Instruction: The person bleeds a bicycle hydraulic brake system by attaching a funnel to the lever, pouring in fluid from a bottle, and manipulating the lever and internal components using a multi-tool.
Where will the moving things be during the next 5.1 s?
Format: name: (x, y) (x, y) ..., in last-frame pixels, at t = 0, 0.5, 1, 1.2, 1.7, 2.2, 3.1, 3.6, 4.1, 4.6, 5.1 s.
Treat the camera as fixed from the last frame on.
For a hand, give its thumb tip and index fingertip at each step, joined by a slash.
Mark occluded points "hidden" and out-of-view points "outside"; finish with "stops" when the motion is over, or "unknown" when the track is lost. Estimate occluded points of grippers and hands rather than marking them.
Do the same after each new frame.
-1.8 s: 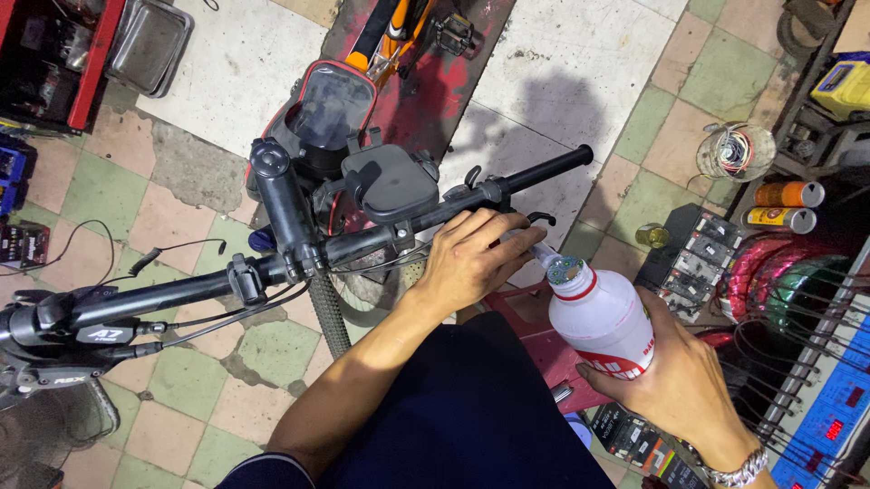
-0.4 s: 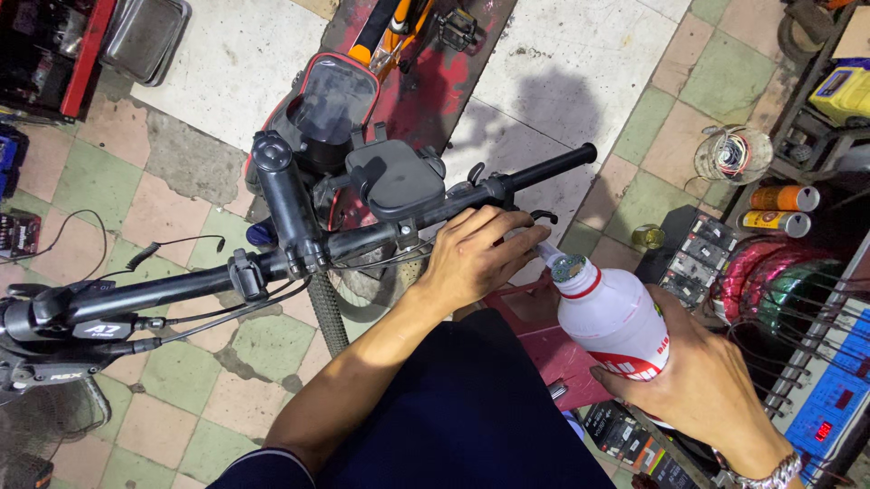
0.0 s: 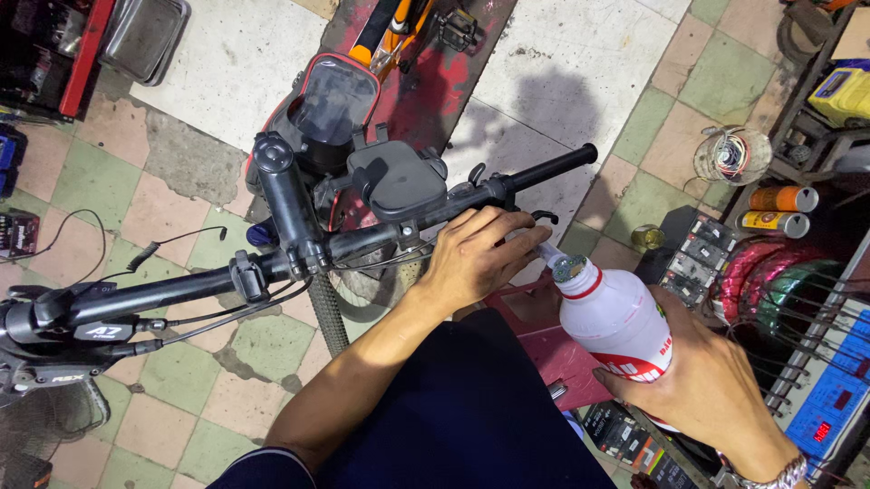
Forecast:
white plastic bottle with red label: (616, 323) (618, 325) (621, 323) (622, 323) (624, 323) (624, 324) (608, 312) (562, 338) (516, 413) (558, 445) (600, 484)
red bottle cap: hidden hidden hidden hidden hidden hidden hidden (493, 332) (570, 425) outside outside
left hand: (530, 258)/(546, 232) (531, 255)/(547, 230) (530, 254)/(546, 228) (528, 254)/(546, 227) (529, 253)/(548, 227) (530, 253)/(548, 227) (530, 251)/(546, 224) (513, 319)/(514, 288) (526, 402)/(579, 390) (580, 427)/(564, 389) outside
right hand: (603, 375)/(644, 292) (607, 377)/(643, 290) (612, 378)/(652, 287) (614, 379)/(652, 287) (617, 380)/(654, 288) (618, 380)/(655, 288) (586, 358)/(639, 277) (532, 372)/(577, 298) (480, 426)/(519, 373) (511, 441)/(578, 423) (552, 469)/(613, 454)

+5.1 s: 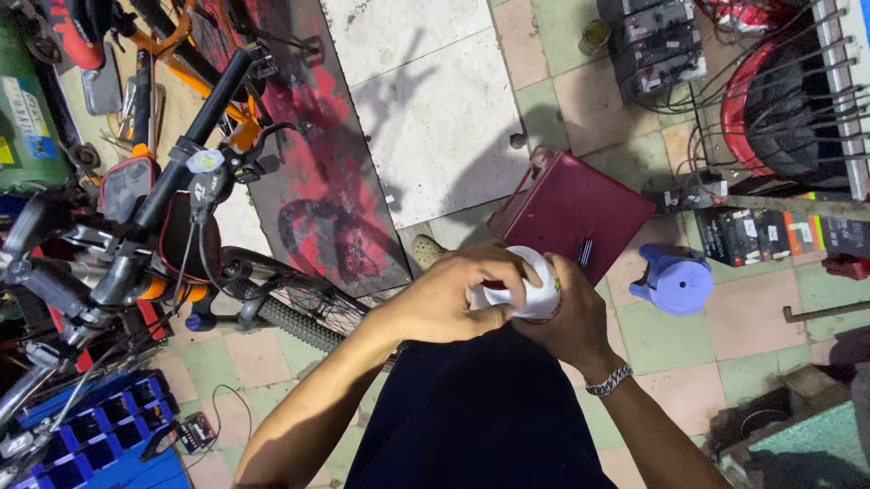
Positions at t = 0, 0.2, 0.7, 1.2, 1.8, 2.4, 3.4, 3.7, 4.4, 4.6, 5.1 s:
white plastic bottle with red label: (530, 285) (533, 288) (564, 244) (562, 215) (502, 217) (428, 219) stops
red bottle cap: (495, 284) (509, 279) (562, 239) (572, 221) (517, 221) (446, 220) stops
orange and black bicycle: (150, 224) (150, 224) (150, 224) (150, 224) (150, 224) (124, 209) (132, 193) (107, 169) (107, 196) (109, 205) (112, 214)
left hand: (506, 322)/(516, 304) (507, 287)/(478, 277) (544, 263)/(588, 217) (488, 266)/(488, 244) (185, 218)/(145, 196) (196, 190)/(132, 145) (178, 193)/(120, 203) (250, 170)/(240, 176) (225, 140)/(227, 166) (226, 134)/(236, 159) (196, 123)/(204, 142)
right hand: (501, 309)/(542, 247) (503, 310)/(547, 243) (516, 248)/(574, 192) (522, 201)/(582, 180) (234, 133)/(146, 26) (238, 113)/(158, 62) (199, 99)/(239, 116) (166, 123)/(215, 143) (129, 153)/(224, 165) (116, 161)/(221, 169) (110, 164)/(208, 164)

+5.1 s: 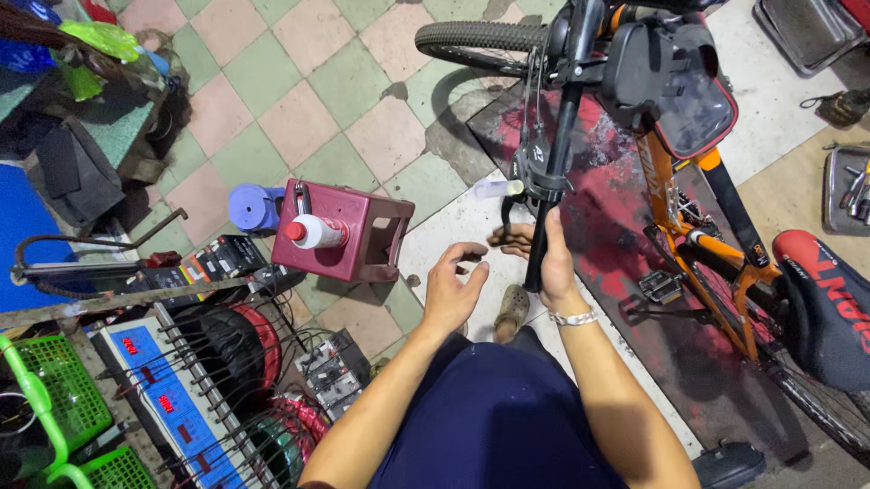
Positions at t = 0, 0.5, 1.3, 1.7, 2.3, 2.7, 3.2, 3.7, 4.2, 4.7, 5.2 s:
orange and black bicycle: (646, 122) (650, 128) (639, 88) (626, 78) (616, 74) stops
left hand: (491, 255)/(490, 239) (497, 250)/(493, 232) (549, 257)/(516, 227) (545, 250)/(516, 233) (542, 256)/(522, 280) (545, 255)/(525, 277) (546, 255)/(525, 276) (548, 256)/(526, 279) (545, 258)/(522, 279) (546, 257)/(524, 274) (544, 243)/(466, 216)
right hand: (559, 194)/(488, 221) (561, 194)/(518, 222) (531, 202)/(536, 218) (527, 204)/(522, 210) (516, 234)/(475, 208) (524, 233)/(481, 198) (529, 232)/(484, 183) (521, 232)/(479, 184) (529, 241)/(477, 219) (527, 234)/(474, 213) (532, 185)/(510, 163)

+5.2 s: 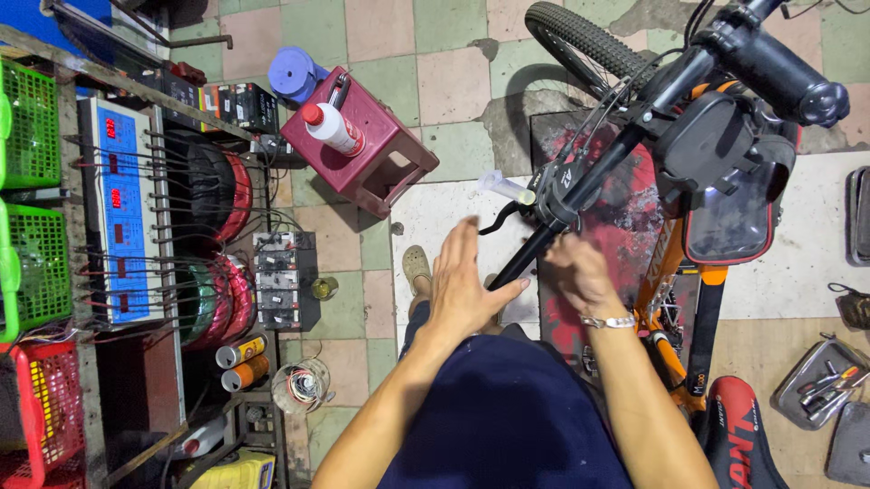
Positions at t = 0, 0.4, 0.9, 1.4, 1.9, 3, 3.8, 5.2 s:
left hand: (525, 282)/(473, 216) (526, 279)/(499, 235) (531, 278)/(509, 242) (530, 282)/(496, 215) (528, 280)/(483, 217) (527, 282)/(485, 226) (528, 279)/(495, 239) (517, 296)/(497, 307)
right hand: (547, 225)/(542, 191) (569, 191)/(577, 161) (570, 194)/(575, 166) (571, 198)/(577, 168) (571, 196)/(575, 167) (571, 197)/(574, 171) (572, 195)/(575, 174) (518, 253)/(502, 211)

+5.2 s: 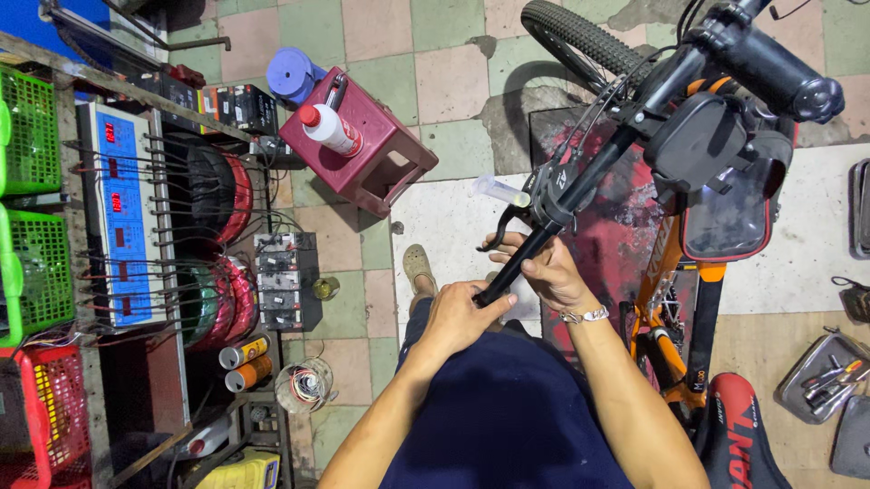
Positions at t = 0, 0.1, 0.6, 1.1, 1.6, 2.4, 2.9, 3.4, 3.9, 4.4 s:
right hand: (514, 258)/(498, 214) (510, 256)/(502, 210) (509, 258)/(500, 215) (509, 259)/(502, 214) (504, 264)/(483, 228) (505, 267)/(484, 236) (513, 269)/(489, 196) (503, 261)/(495, 226) (497, 266)/(487, 231) (502, 272)/(491, 230)

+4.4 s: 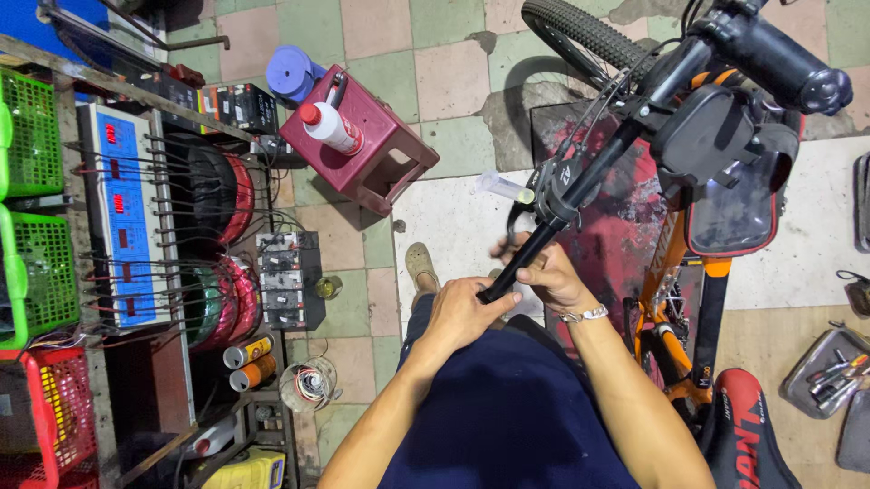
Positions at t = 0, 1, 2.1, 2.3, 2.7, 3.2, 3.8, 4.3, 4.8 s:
orange and black bicycle: (695, 159) (694, 155) (678, 127) stops
left hand: (519, 297)/(503, 301) (531, 279)/(514, 251) (526, 255)/(485, 226) (529, 256)/(496, 237) (526, 256)/(484, 222) (527, 253)/(484, 213) (527, 257)/(490, 228) (523, 255)/(487, 219) (524, 251)/(474, 200)
right hand: (506, 269)/(495, 227) (579, 176)/(581, 152) (556, 181)/(550, 152) (557, 181)/(550, 151) (556, 179)/(551, 150) (556, 179)/(549, 149) (552, 174)/(545, 142) stops

